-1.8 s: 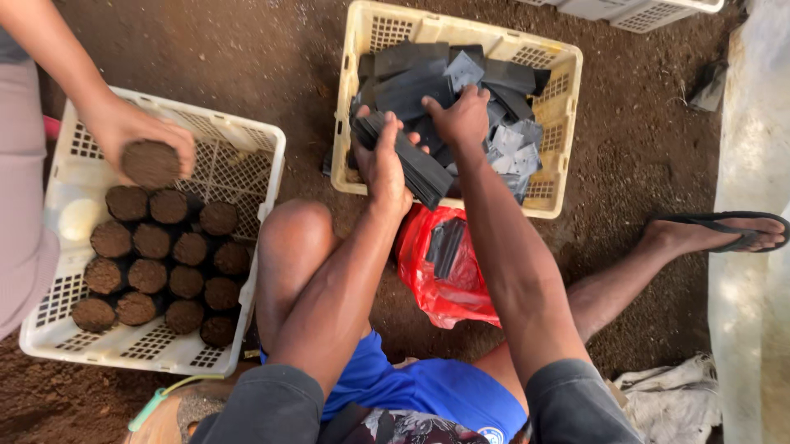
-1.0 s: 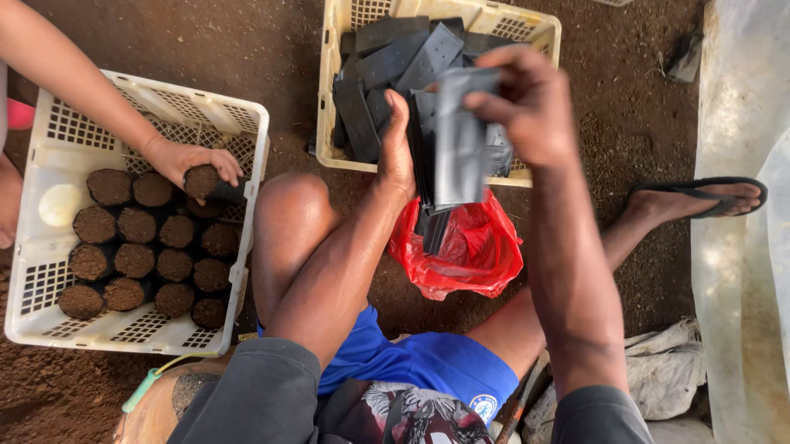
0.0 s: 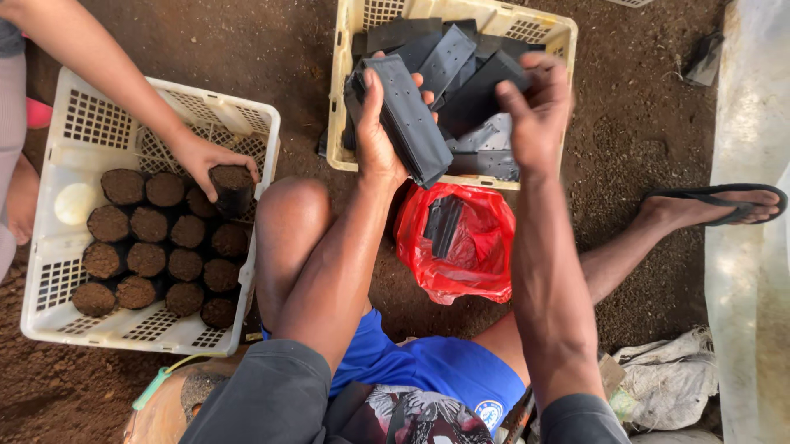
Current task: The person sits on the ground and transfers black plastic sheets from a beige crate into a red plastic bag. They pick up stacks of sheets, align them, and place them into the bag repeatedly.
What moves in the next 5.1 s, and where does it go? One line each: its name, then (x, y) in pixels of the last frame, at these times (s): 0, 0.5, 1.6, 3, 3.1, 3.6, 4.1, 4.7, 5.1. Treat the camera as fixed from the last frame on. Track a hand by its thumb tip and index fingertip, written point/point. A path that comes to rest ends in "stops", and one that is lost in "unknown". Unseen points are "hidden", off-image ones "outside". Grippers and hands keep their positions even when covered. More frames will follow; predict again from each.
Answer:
stack of black plastic sheets: (407, 120) (436, 122) (541, 190) (502, 387) (501, 388) (486, 397) (491, 385) (518, 256) (485, 227)
left hand: (366, 80)/(383, 56) (421, 111)/(433, 83) (538, 181)/(536, 164) (521, 373)/(516, 329) (522, 374)/(516, 329) (510, 380)/(514, 356) (501, 336)/(512, 337) (454, 241)/(464, 227) (438, 231)/(444, 215)
right hand: (499, 87)/(523, 64) (505, 47)/(498, 57) (522, 211)/(536, 224) (497, 397)/(465, 371) (484, 399)/(452, 382) (467, 404)/(441, 384) (470, 377)/(448, 358) (506, 256)/(493, 250) (471, 223)/(469, 228)

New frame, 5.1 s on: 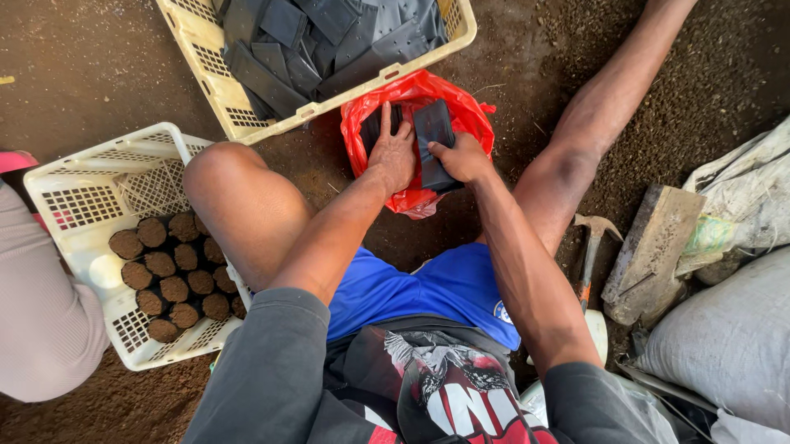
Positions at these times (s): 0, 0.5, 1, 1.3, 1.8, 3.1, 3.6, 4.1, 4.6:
stack of black plastic sheets: (437, 144) (410, 128) (402, 152) (392, 150) (381, 159) (381, 159) (381, 159) hidden hidden
stack of black plastic sheets: hidden hidden hidden hidden hidden outside (323, 30) (350, 33) (313, 24)
left hand: (405, 170)/(409, 149) (394, 186)/(392, 166) (405, 145)/(404, 128) (372, 170)/(358, 146) (338, 96)/(328, 85) outside outside outside/(394, 21) outside
right hand: (428, 146)/(439, 150) (406, 149)/(429, 135) (392, 173)/(421, 145) (392, 170)/(416, 152) (384, 164)/(396, 159) (409, 17)/outside (425, 52)/(412, 14) (418, 67)/(384, 50) outside

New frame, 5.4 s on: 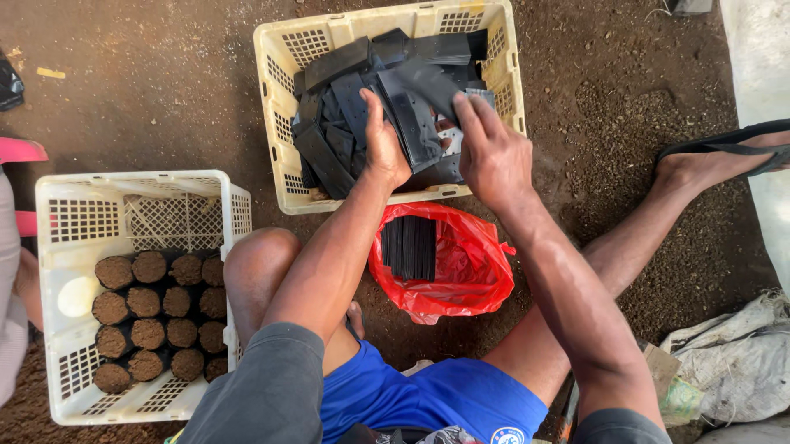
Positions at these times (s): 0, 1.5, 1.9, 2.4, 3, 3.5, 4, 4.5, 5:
stack of black plastic sheets: (409, 120) (395, 98) (407, 110) (358, 79) (353, 82) (432, 120) (348, 56) (350, 71) (379, 93)
left hand: (358, 88)/(430, 91) (352, 71)/(415, 74) (368, 82)/(435, 93) (363, 89)/(372, 54) (333, 62)/(362, 56) (394, 81)/(466, 103) (365, 61)/(376, 44) (366, 64)/(374, 62) (371, 68)/(408, 86)
right hand: (476, 130)/(464, 93) (469, 28)/(457, 17) (444, 92)/(421, 73) (437, 79)/(416, 49) (455, 30)/(454, 32) (450, 71)/(449, 75) (449, 49)/(447, 47) (450, 67)/(464, 74) (472, 61)/(479, 60)

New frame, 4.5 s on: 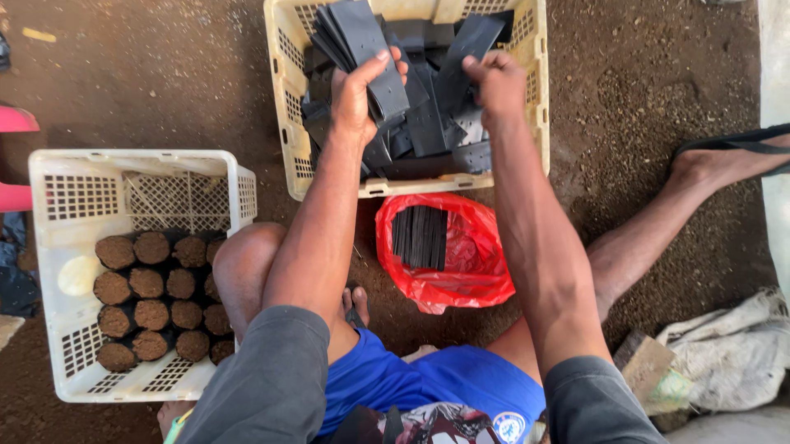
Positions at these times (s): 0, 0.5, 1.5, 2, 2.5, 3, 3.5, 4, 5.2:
stack of black plastic sheets: (365, 62) (395, 87) (347, 60) (413, 95) (332, 43) (314, 33) (485, 141) (537, 191) (473, 232)
left hand: (383, 56)/(391, 53) (389, 61)/(425, 82) (364, 50)/(372, 46) (376, 79)/(437, 93) (347, 32)/(349, 9) (312, 16)/outside (439, 120)/(499, 130) (540, 201)/(547, 193) (440, 236)/(445, 218)
right hand: (465, 61)/(480, 70) (497, 62)/(504, 62) (444, 128)/(453, 111) (481, 126)/(455, 103) (409, 74)/(426, 73) (412, 105)/(428, 92) (503, 127)/(512, 91) (553, 210)/(543, 173) (469, 240)/(480, 225)

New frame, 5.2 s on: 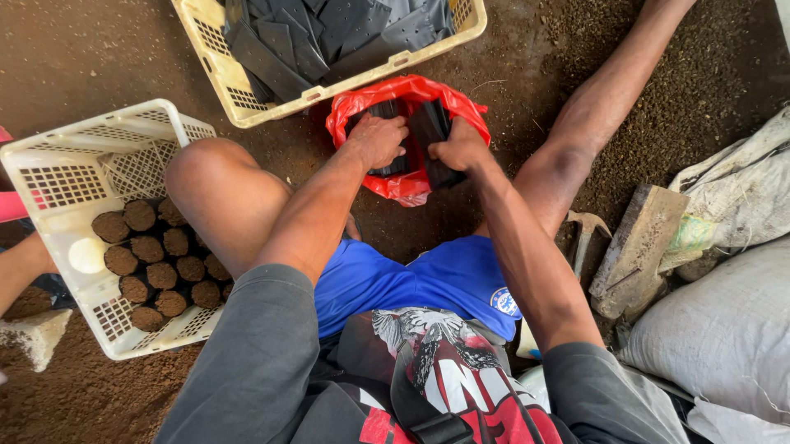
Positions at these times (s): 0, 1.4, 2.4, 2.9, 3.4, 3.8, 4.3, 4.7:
stack of black plastic sheets: (437, 143) (423, 113) (412, 127) (415, 136) (412, 131) (412, 150) (411, 141) (411, 141)
left hand: (402, 155)/(405, 137) (431, 149)/(412, 115) (396, 139)/(396, 89) (406, 136)/(403, 91) (403, 135)/(402, 84) (402, 133)/(397, 96) (386, 82)/(392, 81) outside
right hand: (433, 152)/(443, 135) (420, 125)/(436, 83) (407, 149)/(438, 122) (424, 178)/(442, 121) (422, 165)/(434, 128) (411, 167)/(440, 129) (413, 168)/(436, 150) (418, 164)/(446, 140)

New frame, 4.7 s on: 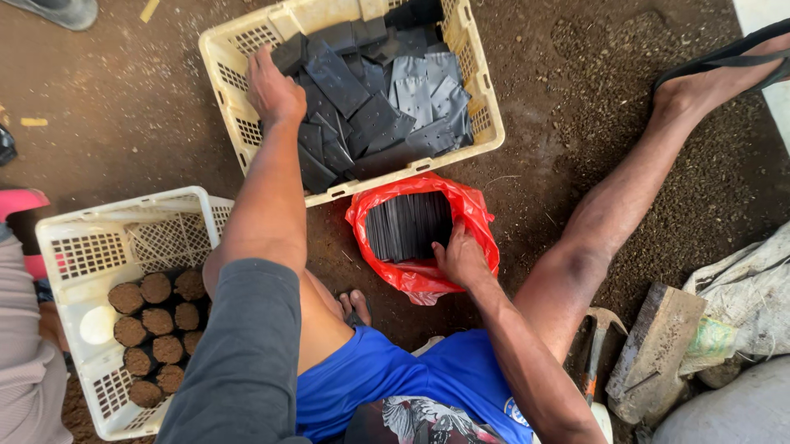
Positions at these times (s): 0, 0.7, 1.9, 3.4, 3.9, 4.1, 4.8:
stack of black plastic sheets: hidden hidden (436, 134) (454, 190) (420, 143) (445, 154) (454, 196)
left hand: (289, 80)/(267, 50) (341, 80)/(352, 70) (404, 97)/(402, 117) (318, 114)/(287, 104) (378, 104)/(368, 98) (329, 45)/(345, 57) (341, 81)/(319, 51)
right hand: (436, 244)/(464, 221) (479, 161)/(429, 174) (447, 121)/(446, 102) (463, 190)/(455, 162) (426, 146)/(420, 114) (457, 156)/(472, 109) (471, 189)/(459, 161)

